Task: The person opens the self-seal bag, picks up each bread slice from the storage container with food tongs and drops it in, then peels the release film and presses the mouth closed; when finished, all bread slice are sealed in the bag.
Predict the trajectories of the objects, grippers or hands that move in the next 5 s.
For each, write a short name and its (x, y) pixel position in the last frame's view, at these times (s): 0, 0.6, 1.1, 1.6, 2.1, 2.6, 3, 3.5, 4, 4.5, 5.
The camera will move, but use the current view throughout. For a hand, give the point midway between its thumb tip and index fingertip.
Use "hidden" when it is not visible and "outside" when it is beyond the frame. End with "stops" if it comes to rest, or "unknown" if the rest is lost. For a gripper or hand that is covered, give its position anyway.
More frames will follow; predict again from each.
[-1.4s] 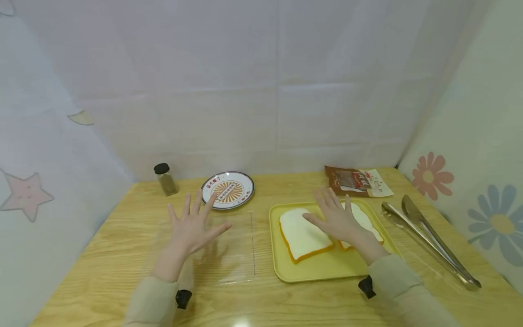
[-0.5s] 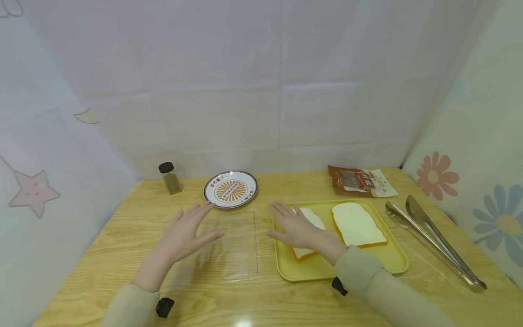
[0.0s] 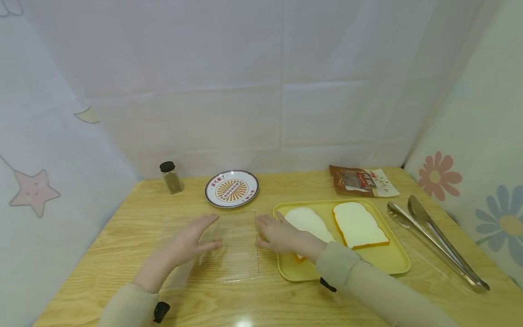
left hand: (213, 230) (215, 246) (215, 250) (214, 250) (215, 250) (212, 250) (211, 248) (209, 247) (215, 249) (214, 247) (214, 243)
right hand: (248, 231) (240, 240) (243, 248) (248, 253) (250, 254) (253, 254) (248, 253) (252, 254) (245, 252) (246, 255) (242, 257)

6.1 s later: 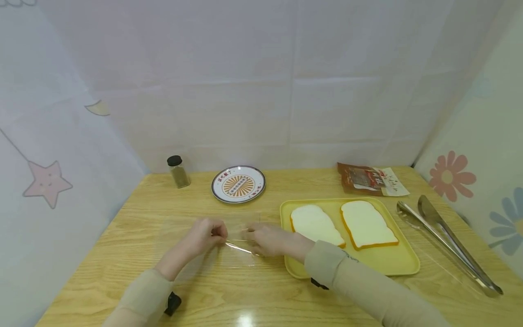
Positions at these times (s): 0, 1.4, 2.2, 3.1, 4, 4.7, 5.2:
left hand: (217, 241) (222, 241) (219, 233) (218, 235) (211, 234) (210, 234) (215, 228)

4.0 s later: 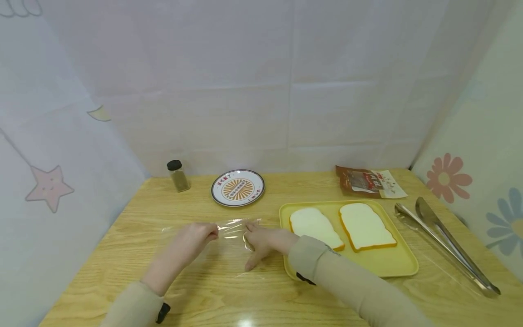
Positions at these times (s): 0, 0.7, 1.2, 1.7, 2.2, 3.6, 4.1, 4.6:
clear plastic self-seal bag: (208, 246) (207, 247) (206, 247) (207, 246) (211, 245) (215, 237) stops
left hand: (211, 237) (210, 237) (215, 231) (208, 235) (210, 233) (205, 227) stops
right hand: (237, 248) (238, 249) (239, 248) (238, 249) (251, 236) unknown

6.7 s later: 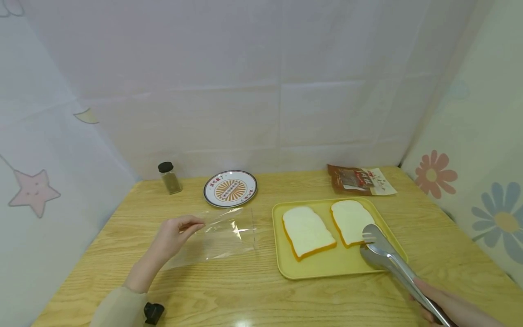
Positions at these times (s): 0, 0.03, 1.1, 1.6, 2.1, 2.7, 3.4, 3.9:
metal food tongs: (402, 273) (402, 273) (393, 262) (385, 252) (389, 249) (397, 244) (369, 234) (334, 232)
white bread slice with orange crust: (355, 223) (354, 223) (357, 220) (357, 220) (358, 220) (362, 217) (321, 215) (289, 226)

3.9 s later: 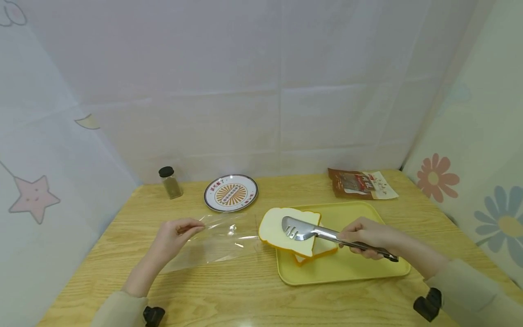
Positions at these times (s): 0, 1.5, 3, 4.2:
metal food tongs: (335, 237) (313, 234) (268, 238) (241, 238)
white bread slice with orange crust: (289, 231) (269, 237) (230, 243) (208, 244)
right hand: (334, 244) (312, 239) (269, 242) (242, 241)

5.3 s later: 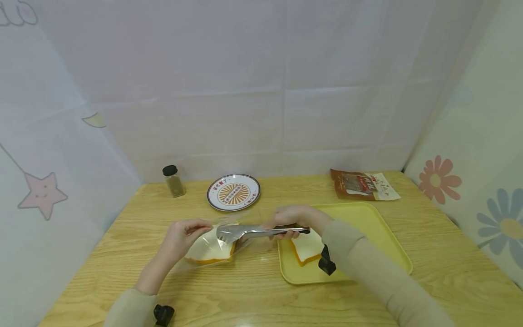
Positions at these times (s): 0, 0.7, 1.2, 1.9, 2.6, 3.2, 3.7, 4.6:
metal food tongs: (262, 232) (296, 227) (333, 235) (399, 256) (382, 278) (370, 289) (361, 280) (343, 270)
white bread slice with orange crust: (311, 240) (311, 240) (311, 240) (311, 240) (311, 240) (311, 240) (307, 235) (300, 229)
right hand: (260, 236) (294, 230) (330, 241) (398, 267) (388, 301) (376, 306) (369, 301) (338, 277)

